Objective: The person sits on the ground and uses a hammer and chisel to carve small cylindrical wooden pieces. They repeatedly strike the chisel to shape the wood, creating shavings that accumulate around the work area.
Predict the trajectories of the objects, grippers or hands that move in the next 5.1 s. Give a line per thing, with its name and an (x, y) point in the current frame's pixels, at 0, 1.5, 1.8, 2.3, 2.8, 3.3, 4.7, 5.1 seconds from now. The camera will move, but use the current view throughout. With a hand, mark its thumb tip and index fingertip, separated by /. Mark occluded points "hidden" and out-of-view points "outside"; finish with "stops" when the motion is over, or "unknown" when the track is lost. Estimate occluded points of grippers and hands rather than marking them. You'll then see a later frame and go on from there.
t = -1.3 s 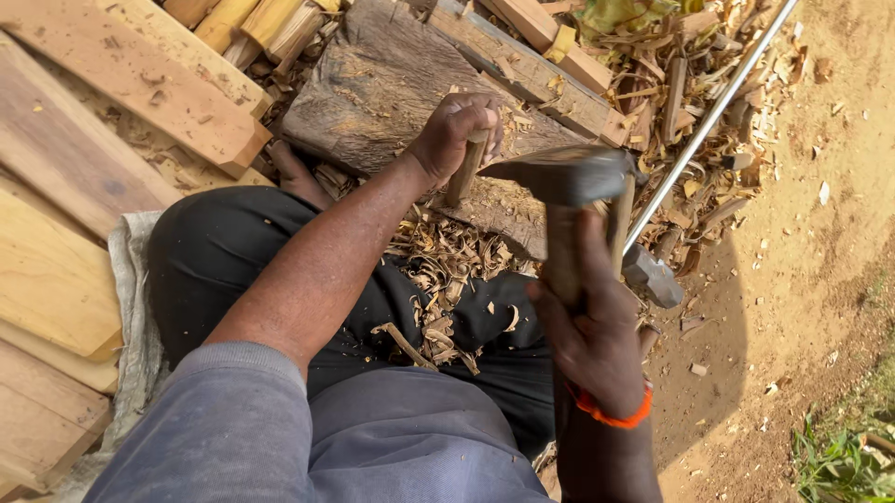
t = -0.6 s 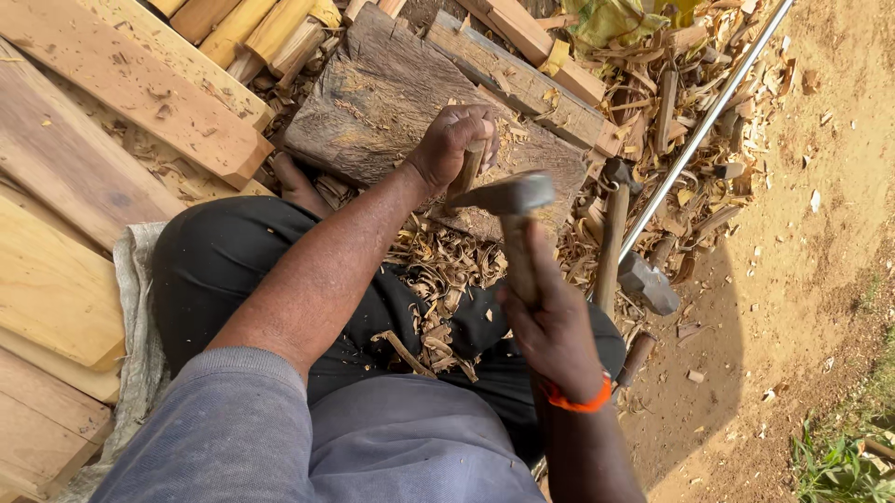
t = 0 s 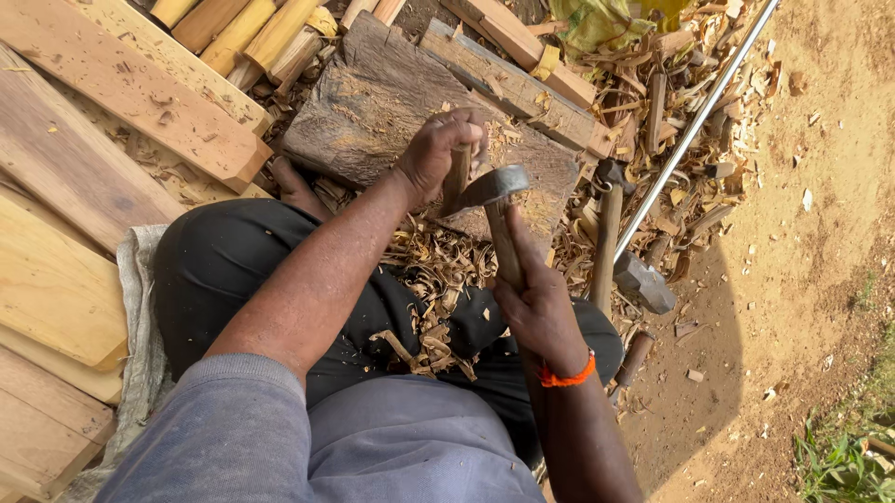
steel adze with wooden handle: (498, 221) (508, 219) (502, 222) (486, 227) (493, 228) (504, 228) (518, 244) (560, 219)
left hand: (486, 141)/(479, 148) (486, 137)/(476, 140) (485, 138)/(478, 144) (486, 136)/(479, 143) (481, 123)/(476, 148) (486, 120)/(480, 142) (478, 120)/(477, 151) (486, 140)/(479, 153)
right hand: (497, 282)/(515, 203) (499, 280)/(520, 205) (504, 289)/(526, 217) (496, 290)/(512, 216) (490, 283)/(508, 212) (500, 290)/(518, 216) (508, 297)/(539, 231) (541, 290)/(584, 217)

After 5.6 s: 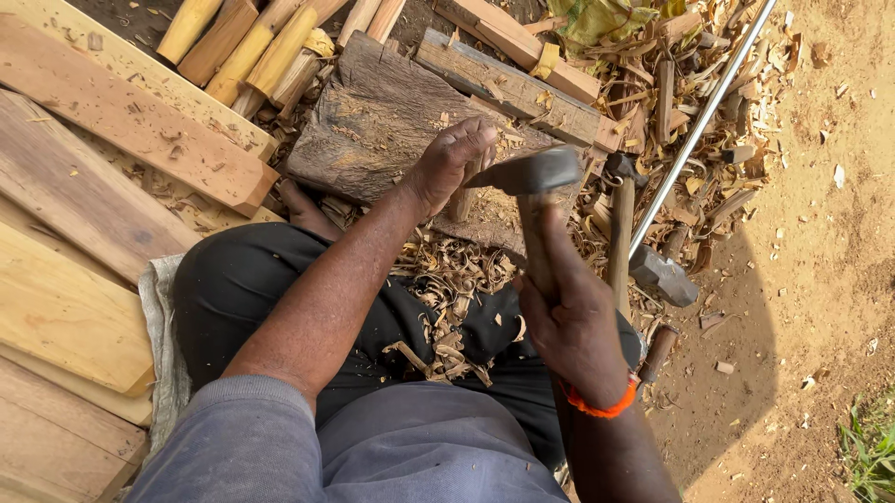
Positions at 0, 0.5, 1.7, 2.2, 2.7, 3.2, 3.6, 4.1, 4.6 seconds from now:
steel adze with wooden handle: (533, 212) (507, 215) (552, 198) (566, 222) (554, 220) (539, 222) (524, 225) (515, 230) (602, 235)
left hand: (492, 132)/(481, 148) (493, 132)/(482, 154) (476, 142)/(471, 154) (475, 141)/(474, 167) (473, 144)/(474, 162) (468, 135)/(468, 156) (470, 132)/(467, 147) (475, 137)/(470, 150) (475, 150)/(470, 157)
right hand: (523, 279)/(548, 205) (510, 281)/(533, 210) (542, 285)/(574, 210) (550, 300)/(588, 227) (544, 298)/(578, 227) (534, 294)/(561, 226) (521, 298)/(544, 230) (513, 298)/(531, 228) (565, 304)/(628, 227)

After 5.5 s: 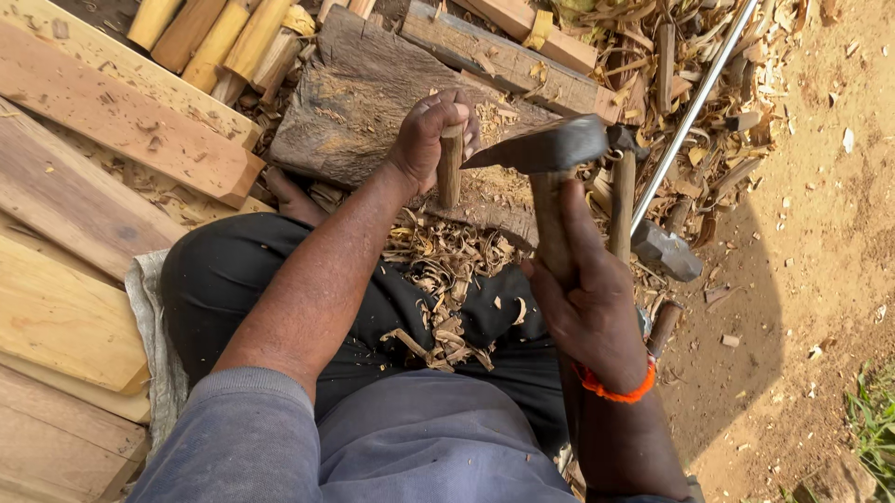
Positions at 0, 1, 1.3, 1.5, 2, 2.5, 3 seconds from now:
steel adze with wooden handle: (550, 191) (523, 213) (512, 204) (494, 210) (483, 221) (511, 210) (519, 210)
left hand: (463, 118)/(460, 123) (460, 121)/(457, 127) (460, 121)/(459, 128) (462, 122)/(461, 129) (465, 122)/(462, 123) (462, 94)/(467, 136) (460, 120)/(459, 136)
right hand: (538, 275)/(575, 201) (518, 283)/(540, 211) (515, 278)/(535, 204) (501, 281)/(518, 204) (494, 279)/(497, 205) (506, 276)/(523, 200) (511, 278)/(535, 202)

